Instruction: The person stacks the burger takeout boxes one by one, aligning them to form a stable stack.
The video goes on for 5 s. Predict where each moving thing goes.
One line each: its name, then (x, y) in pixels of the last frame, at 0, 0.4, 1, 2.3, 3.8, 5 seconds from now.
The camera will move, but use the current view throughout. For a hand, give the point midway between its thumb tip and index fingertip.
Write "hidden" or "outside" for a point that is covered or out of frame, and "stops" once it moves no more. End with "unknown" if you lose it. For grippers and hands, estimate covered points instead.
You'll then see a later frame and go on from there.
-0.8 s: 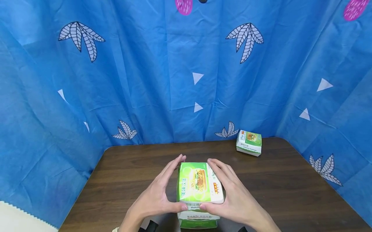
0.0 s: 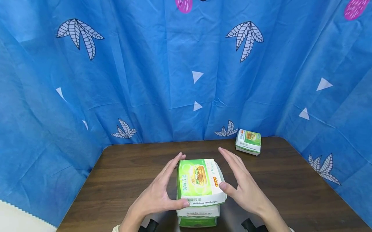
right hand: (218, 166) (219, 163) (236, 149) (254, 138) (253, 141) (251, 148)

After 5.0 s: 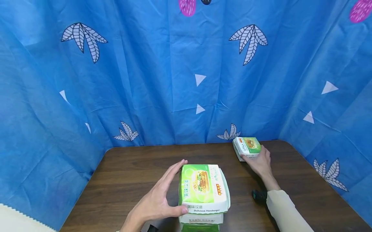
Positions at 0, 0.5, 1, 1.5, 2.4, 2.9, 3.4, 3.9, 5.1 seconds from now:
green and white burger box: (247, 148) (244, 150) (244, 149) (243, 143) (238, 137) (232, 141) (224, 149) (211, 162) (204, 170)
right hand: (255, 151) (252, 153) (251, 153) (252, 147) (249, 143) (248, 146) (242, 151) (230, 159) (223, 164)

